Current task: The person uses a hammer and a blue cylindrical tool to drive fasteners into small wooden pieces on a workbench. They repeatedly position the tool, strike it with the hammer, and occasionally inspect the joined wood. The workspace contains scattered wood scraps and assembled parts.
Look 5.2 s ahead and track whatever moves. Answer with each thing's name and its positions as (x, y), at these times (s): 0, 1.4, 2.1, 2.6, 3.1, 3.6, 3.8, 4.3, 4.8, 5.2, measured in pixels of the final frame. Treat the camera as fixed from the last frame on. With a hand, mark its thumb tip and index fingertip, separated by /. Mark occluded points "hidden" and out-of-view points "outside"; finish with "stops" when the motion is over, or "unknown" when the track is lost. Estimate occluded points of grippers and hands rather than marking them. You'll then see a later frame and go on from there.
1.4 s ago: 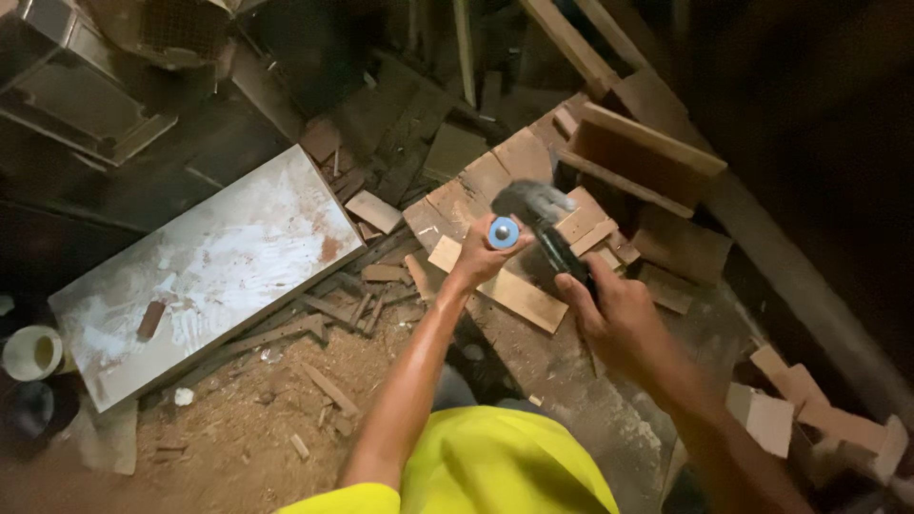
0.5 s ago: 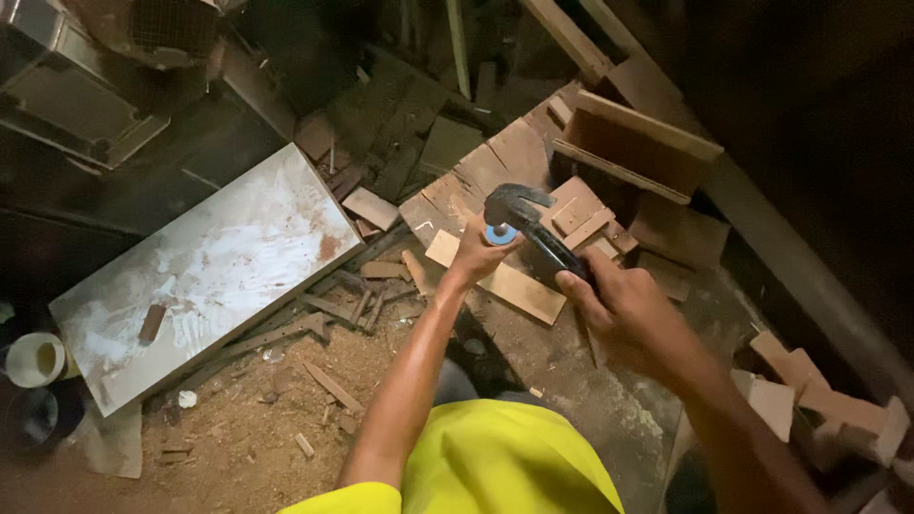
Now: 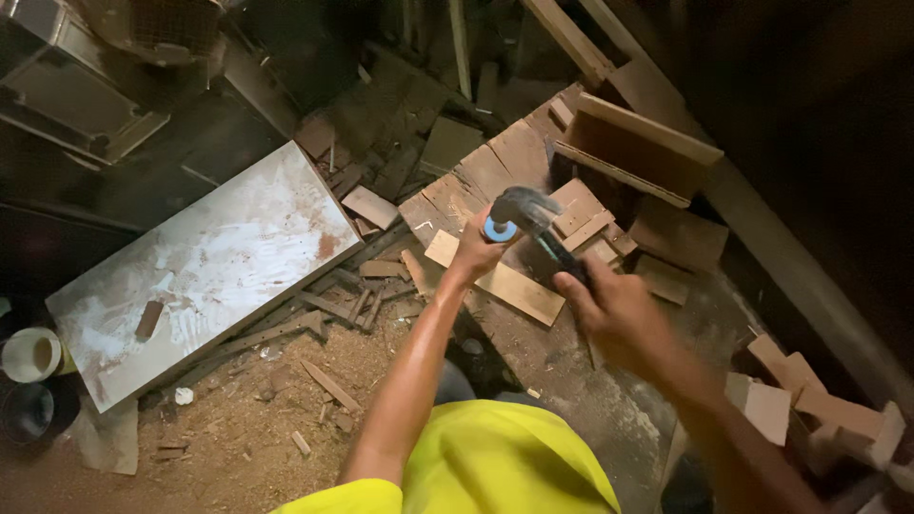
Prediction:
claw hammer with black handle: (544, 238) (532, 255) (555, 228) (538, 252) (527, 246) (531, 248) (531, 244) (539, 244) (557, 233) (532, 252)
right hand: (559, 281)/(568, 287) (543, 289)/(558, 294) (562, 280)/(563, 283) (543, 286)/(545, 286) (541, 281)/(556, 287) (535, 292)/(549, 286) (541, 288)/(549, 290) (553, 279)/(560, 287) (563, 277)/(566, 285) (544, 283)/(558, 303)

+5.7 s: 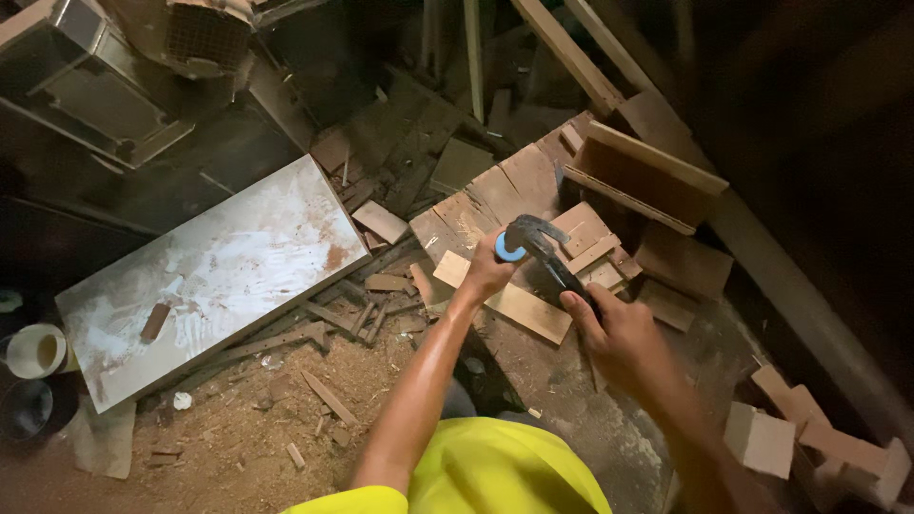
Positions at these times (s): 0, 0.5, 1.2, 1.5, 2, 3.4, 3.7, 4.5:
right hand: (569, 300)/(577, 318) (574, 287)/(583, 301) (563, 289)/(571, 310) (565, 291)/(572, 306) (574, 292)/(577, 312) (557, 300)/(559, 309) stops

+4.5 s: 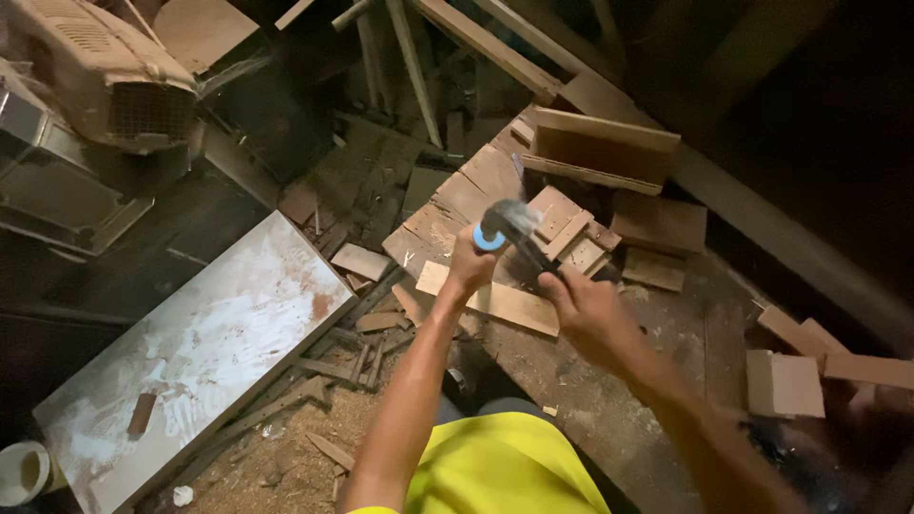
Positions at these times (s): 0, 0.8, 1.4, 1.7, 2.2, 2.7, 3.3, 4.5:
right hand: (545, 276)/(551, 288) (543, 277)/(553, 296) (552, 278)/(558, 302) (553, 276)/(556, 294) (555, 269)/(554, 294) (560, 271)/(561, 295) (545, 277)/(556, 294) (561, 284)/(568, 305)

